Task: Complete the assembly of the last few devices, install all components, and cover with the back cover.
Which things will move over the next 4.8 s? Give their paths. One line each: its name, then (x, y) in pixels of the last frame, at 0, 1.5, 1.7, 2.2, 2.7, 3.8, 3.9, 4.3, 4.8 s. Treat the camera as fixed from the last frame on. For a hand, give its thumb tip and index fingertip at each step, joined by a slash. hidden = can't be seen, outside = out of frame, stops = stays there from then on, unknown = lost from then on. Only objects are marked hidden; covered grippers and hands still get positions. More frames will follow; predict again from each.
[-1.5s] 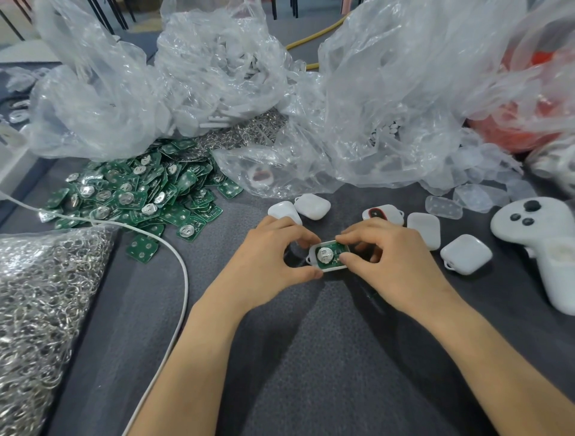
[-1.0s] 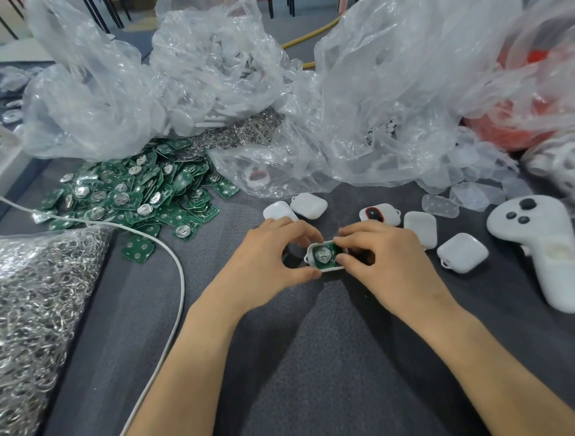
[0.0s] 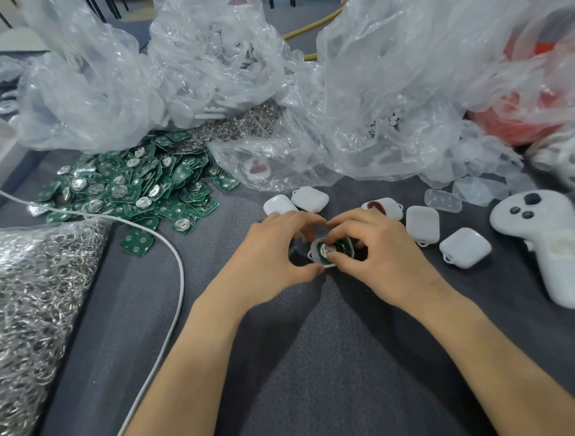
white key fob front casing: (329, 253) (334, 245) (336, 229) (336, 240) (334, 240) (341, 241) (341, 241) (343, 243) (346, 244)
green circuit board with battery: (335, 250) (361, 206) (369, 203) (350, 228) (343, 238) stops
left hand: (328, 266)/(330, 219) (338, 264)/(336, 228) (340, 255)/(339, 215) (344, 261)/(348, 220) (341, 262)/(342, 226) (347, 262)/(349, 225) (348, 263)/(350, 225) (348, 264)/(350, 227) (339, 252)/(349, 230)
right hand: (326, 255)/(324, 243) (366, 207)/(362, 199) (380, 204)/(371, 192) (350, 241)/(346, 219) (339, 245)/(343, 232) (339, 245)/(340, 229) (339, 246)/(338, 229) (343, 245)/(341, 235) (339, 248)/(349, 217)

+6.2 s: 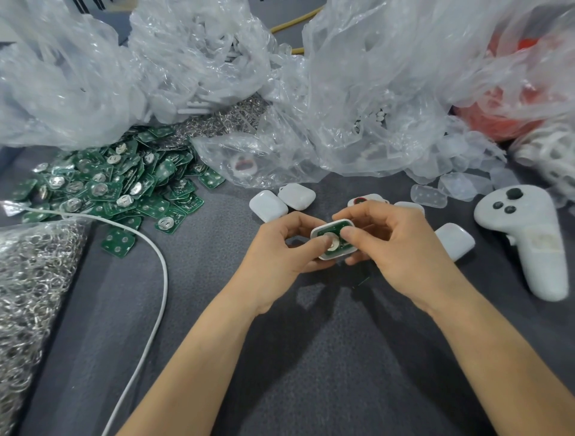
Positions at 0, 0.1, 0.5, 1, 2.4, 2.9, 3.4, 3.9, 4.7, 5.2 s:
white key fob front casing: (333, 239) (334, 239) (335, 240) (333, 241) (164, 185) (171, 176) (187, 177) (189, 176) (200, 179) (338, 229)
green circuit board with battery: (334, 239) (335, 239) (335, 240) (333, 240) (163, 184) (170, 175) (186, 175) (188, 175) (199, 177) (337, 226)
white plastic back cover: hidden hidden hidden hidden hidden hidden hidden (240, 40) (220, 13) (385, 207)
left hand: (327, 240)/(330, 237) (327, 240)/(331, 236) (329, 241)/(332, 237) (330, 247)/(334, 245) (167, 186)/(162, 164) (175, 176)/(173, 158) (190, 180)/(188, 157) (191, 178)/(190, 156) (203, 183)/(203, 159) (341, 231)/(346, 208)
right hand: (338, 229)/(329, 220) (340, 230)/(328, 219) (342, 232)/(331, 222) (339, 230)/(329, 221) (239, 32)/(244, 43) (223, 50)/(224, 42) (228, 56)/(220, 39) (242, 3)/(239, 14) (225, 12)/(231, 5) (400, 212)/(381, 222)

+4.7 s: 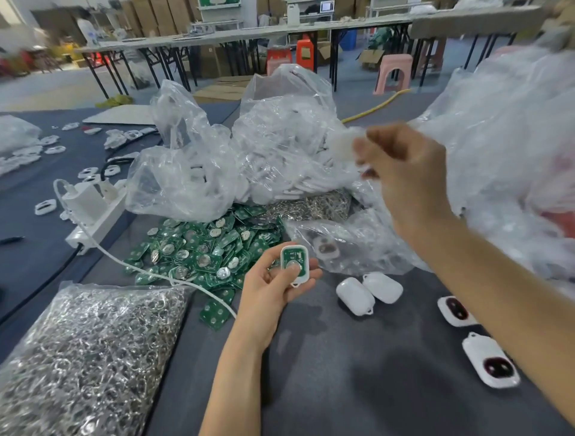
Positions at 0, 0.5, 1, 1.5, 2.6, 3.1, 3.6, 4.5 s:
white key fob front casing: (295, 264) (441, 339) (417, 321) (388, 309) (403, 314) (403, 322) (407, 334) (418, 352)
green circuit board with battery: (294, 263) (440, 336) (416, 318) (388, 306) (402, 312) (404, 320) (408, 333) hidden
white plastic back cover: (346, 145) (516, 337) (475, 371) (460, 400) (453, 375) (478, 373) (476, 363) (420, 348)
left hand: (297, 268)/(300, 246) (446, 343)/(448, 316) (422, 326)/(422, 302) (389, 310)/(394, 289) (404, 321)/(407, 291) (396, 321)/(409, 293) (399, 332)/(425, 310) (416, 355)/(439, 315)
right hand: (351, 144)/(356, 140) (535, 346)/(513, 354) (479, 365)/(477, 401) (450, 431)/(434, 378) (471, 376)/(408, 365) (489, 363)/(430, 353) (475, 369)/(438, 342) (421, 359)/(393, 323)

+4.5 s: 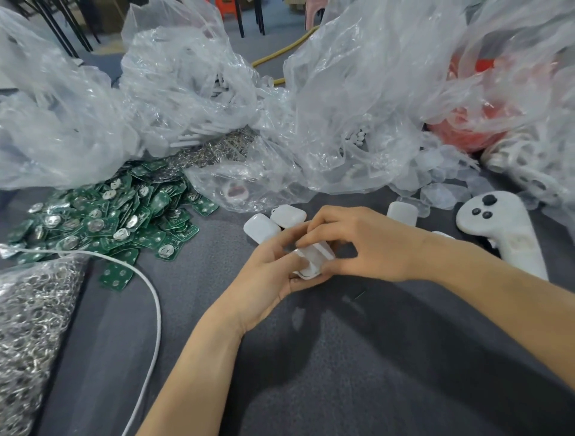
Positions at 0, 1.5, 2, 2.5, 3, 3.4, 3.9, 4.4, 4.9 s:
white key fob front casing: (311, 262) (324, 237) (327, 234) (328, 234) (329, 241) (327, 243) (329, 243) (328, 243) (321, 245)
white plastic back cover: (314, 258) (326, 233) (328, 230) (329, 231) (329, 239) (327, 240) (329, 241) (328, 244) (321, 243)
left hand: (309, 264)/(327, 225) (316, 240)/(317, 215) (321, 243)/(324, 219) (326, 249)/(323, 216) (310, 232)/(324, 223) (307, 233)/(326, 231) (312, 235)/(328, 230) (325, 238)/(329, 232) (319, 234)/(324, 230)
right hand: (315, 267)/(290, 242) (333, 228)/(330, 216) (341, 223)/(331, 214) (332, 247)/(326, 212) (335, 239)/(325, 219) (333, 241)/(323, 224) (340, 233)/(326, 221) (337, 232)/(326, 224) (329, 245)/(319, 224)

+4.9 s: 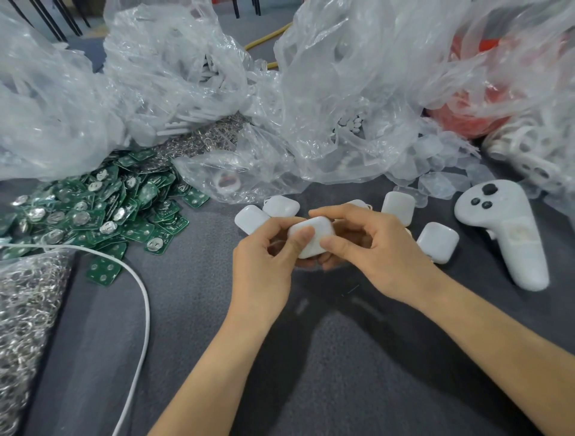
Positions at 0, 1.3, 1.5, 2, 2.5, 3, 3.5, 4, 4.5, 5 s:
white key fob front casing: (312, 238) (314, 228) (311, 222) (325, 234) (323, 225) (312, 231) (323, 239) (324, 248) (331, 250) (333, 249)
white plastic back cover: (312, 236) (315, 226) (311, 219) (323, 233) (320, 226) hidden hidden hidden hidden hidden
left hand: (311, 226)/(315, 222) (316, 231)/(311, 224) (315, 231)/(307, 225) (332, 244)/(338, 209) (317, 232)/(329, 203) (323, 225)/(326, 210) (324, 237)/(341, 214) (317, 242)/(327, 243) (324, 238)/(340, 224) (326, 233)/(350, 218)
right hand: (321, 238)/(310, 216) (323, 228)/(317, 212) (325, 223)/(321, 222) (328, 230)/(349, 236) (326, 236)/(342, 231) (321, 240)/(318, 239) (325, 243)/(320, 247) (324, 242)/(320, 256) (334, 236)/(310, 246) (334, 235)/(313, 251)

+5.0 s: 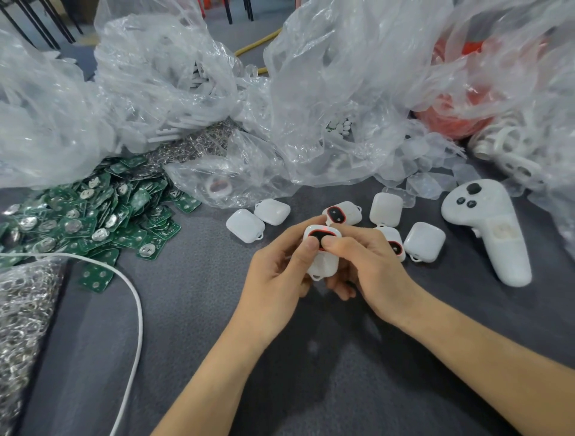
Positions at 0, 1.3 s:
left hand: (314, 235)/(337, 220) (322, 238)/(315, 208)

